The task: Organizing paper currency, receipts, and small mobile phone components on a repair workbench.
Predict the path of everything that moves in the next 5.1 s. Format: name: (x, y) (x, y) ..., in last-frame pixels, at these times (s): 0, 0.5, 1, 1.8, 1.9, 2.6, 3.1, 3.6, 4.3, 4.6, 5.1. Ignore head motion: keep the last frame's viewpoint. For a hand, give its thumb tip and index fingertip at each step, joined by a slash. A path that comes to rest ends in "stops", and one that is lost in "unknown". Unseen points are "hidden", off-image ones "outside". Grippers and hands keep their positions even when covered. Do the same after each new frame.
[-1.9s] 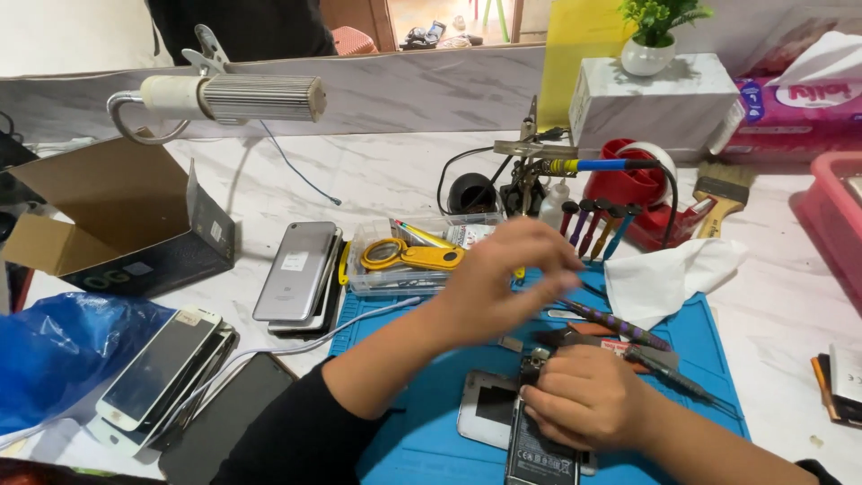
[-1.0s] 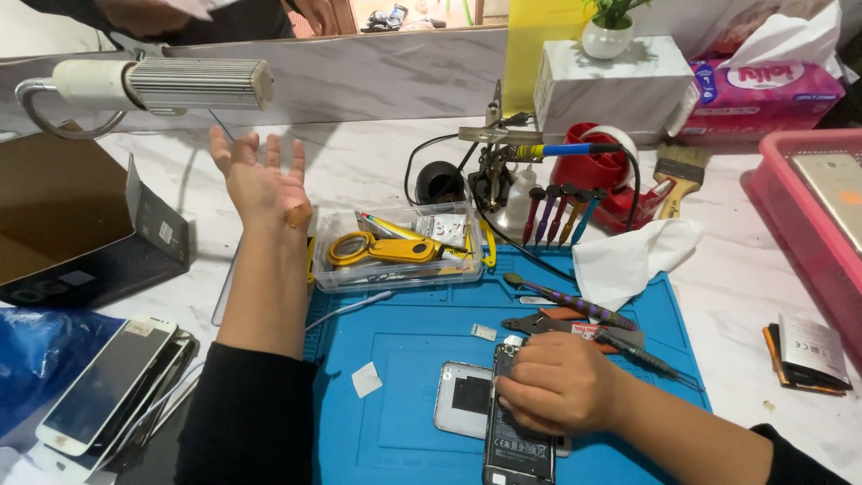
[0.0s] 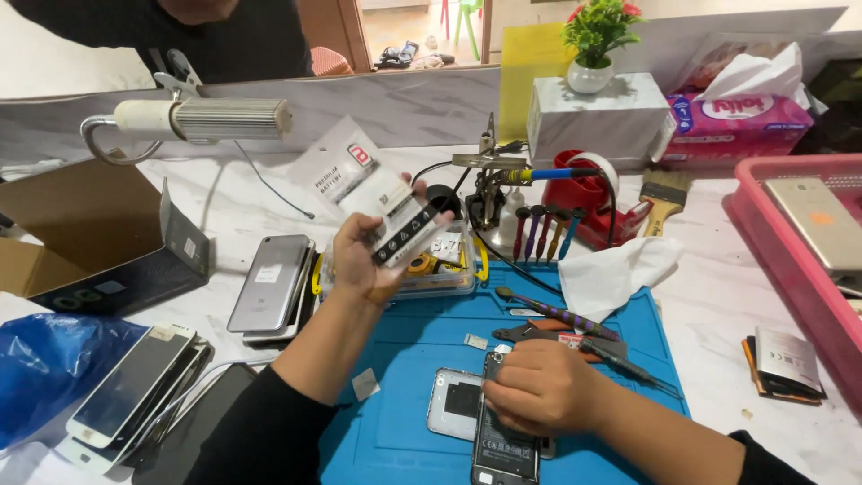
clear plastic battery pouch: (366, 195) (473, 296) (469, 304) (452, 292) (433, 281) (400, 287) stops
blue and white phone battery: (388, 209) (468, 314) (478, 321) (492, 314) (497, 299) (500, 292) (490, 307) (487, 323) (471, 302) stops
white paper receipt: hidden hidden hidden hidden (491, 272) (501, 261) (494, 274) (527, 283) (535, 274) stops
left hand: (382, 223)/(388, 180) (465, 337)/(453, 261) (452, 313)/(481, 290) (454, 290)/(482, 280) (425, 276)/(457, 258) (464, 323)/(453, 259) (450, 303)/(456, 296) (448, 302)/(454, 297) (465, 331)/(465, 345) (451, 328)/(446, 337) (446, 332)/(447, 335)
right hand: (484, 398)/(488, 392) (508, 373)/(499, 348) (505, 333)/(488, 323) (507, 331)/(508, 337) (515, 318)/(532, 332) (532, 306)/(534, 314) (563, 292)/(532, 292) (558, 282)/(552, 286) (570, 278)/(580, 263) (570, 278)/(580, 262) (570, 280)/(591, 258)

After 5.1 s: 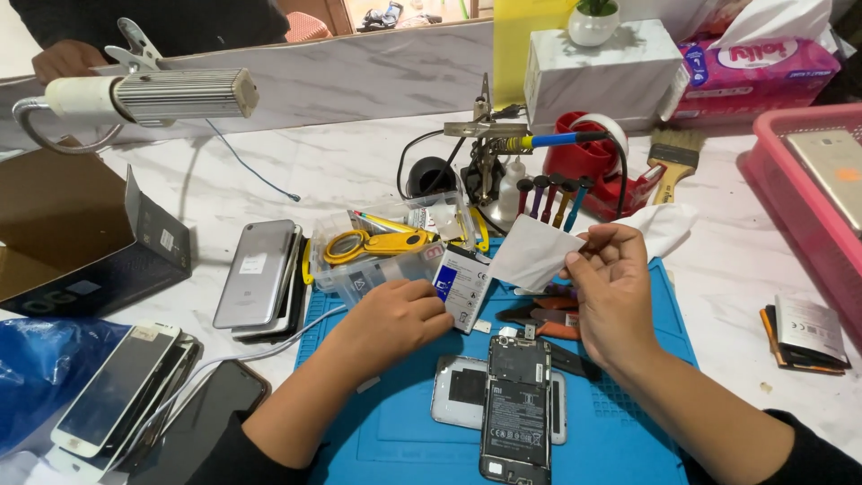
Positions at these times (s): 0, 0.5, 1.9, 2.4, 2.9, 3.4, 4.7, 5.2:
blue and white phone battery: (461, 287) (452, 278) (452, 278) (469, 284) (432, 290) (448, 310) (423, 304) (423, 309)
white paper receipt: (535, 255) (526, 261) (506, 293) (531, 313) (524, 337) (522, 339) (492, 316) (493, 314)
left hand: (440, 317)/(441, 321) (407, 269)/(415, 261) (460, 325)/(446, 288) (466, 322)/(450, 239) (423, 291)/(444, 259) (447, 317)/(450, 314) (460, 319)/(455, 294) (462, 326)/(459, 302)
right hand: (571, 256)/(594, 232) (569, 256)/(599, 233) (547, 276)/(587, 229) (547, 272)/(601, 224) (529, 293)/(570, 232) (527, 293)/(554, 241) (515, 318)/(518, 292) (518, 317)/(524, 293)

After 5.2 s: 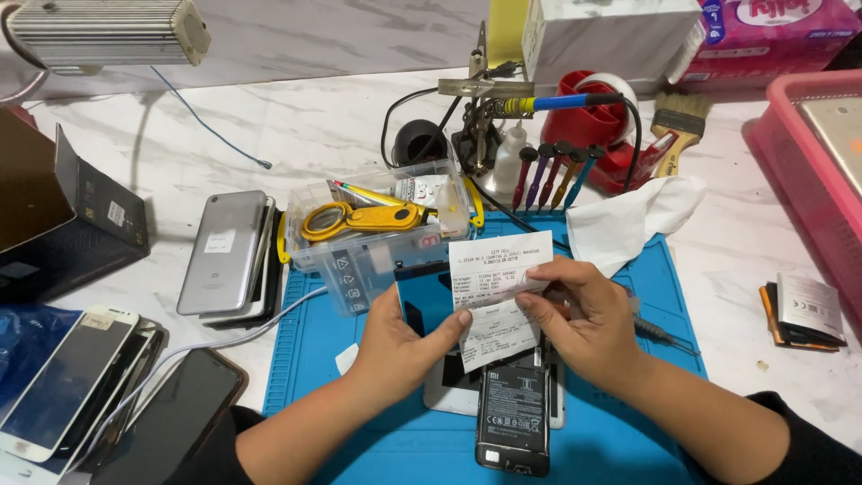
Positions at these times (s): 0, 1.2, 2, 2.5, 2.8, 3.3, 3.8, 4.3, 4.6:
left hand: (466, 315)/(461, 286) (465, 316)/(459, 286) (456, 309)/(461, 287) (454, 307)/(459, 286) (454, 307)/(459, 285) (448, 304)/(458, 284) (458, 311)/(456, 284) (456, 305)/(447, 280) (457, 304)/(445, 277)

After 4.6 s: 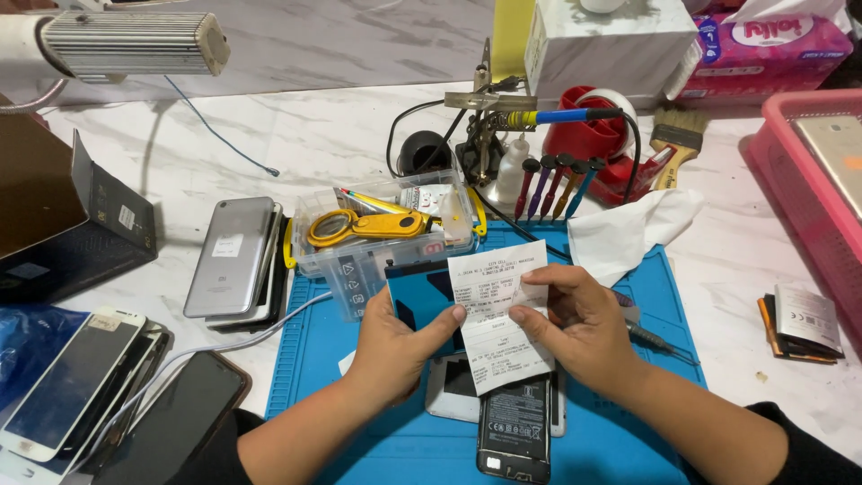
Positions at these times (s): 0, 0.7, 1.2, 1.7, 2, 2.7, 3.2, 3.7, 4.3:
blue and white phone battery: (424, 304) (422, 300) (409, 293) stops
white paper receipt: (502, 317) (518, 290) (513, 288) (514, 283) (513, 281) (512, 283) stops
left hand: (462, 309)/(450, 282) (430, 283)/(445, 263) (411, 273)/(429, 252) (404, 270)/(431, 255) (406, 271)/(433, 257) stops
right hand: (519, 318)/(527, 284) (529, 301)/(529, 279) (523, 309)/(524, 271) (524, 307)/(525, 269) (525, 306)/(525, 271) (532, 299)/(526, 271) stops

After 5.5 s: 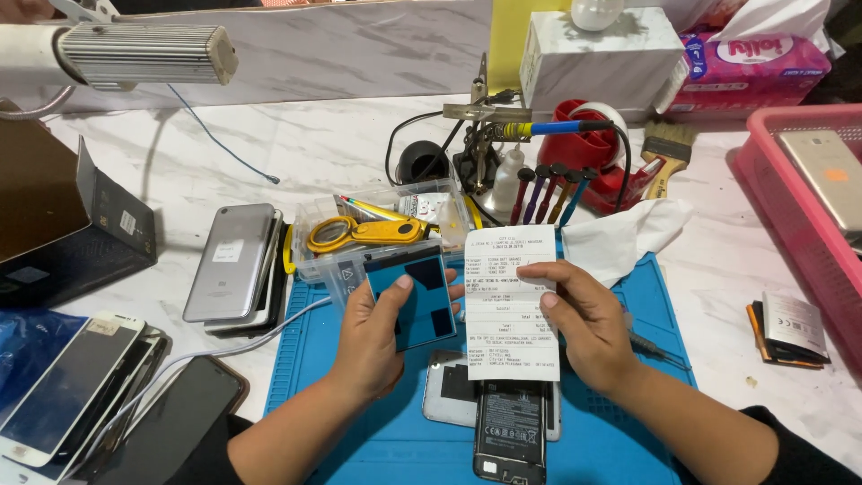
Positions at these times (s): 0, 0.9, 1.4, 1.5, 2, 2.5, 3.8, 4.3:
right hand: (547, 296)/(525, 274) (583, 289)/(526, 272) (593, 294)/(528, 277) (594, 293)/(527, 275) (591, 293)/(525, 276) (591, 290)/(522, 275) (579, 284)/(519, 269) (577, 284)/(519, 270)

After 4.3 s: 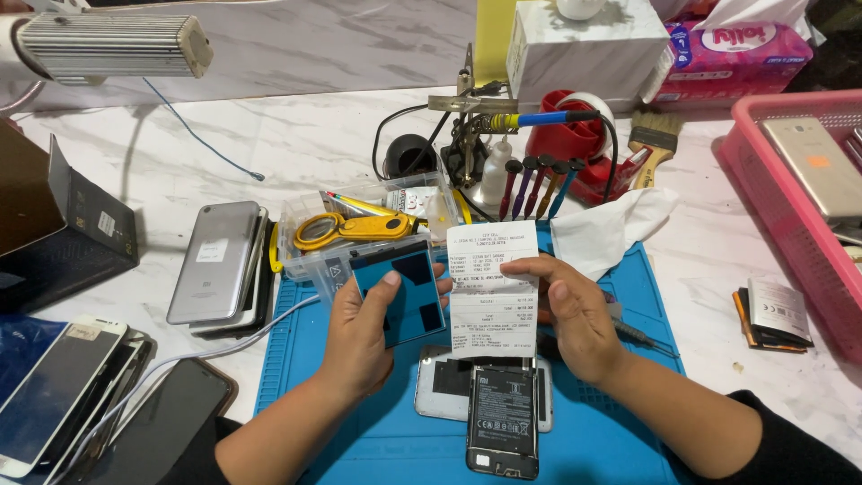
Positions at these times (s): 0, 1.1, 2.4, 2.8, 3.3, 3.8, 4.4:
right hand: (564, 275)/(506, 262) (559, 275)/(506, 263) (551, 275)/(502, 261) (551, 275)/(502, 263) (551, 276)/(502, 262) stops

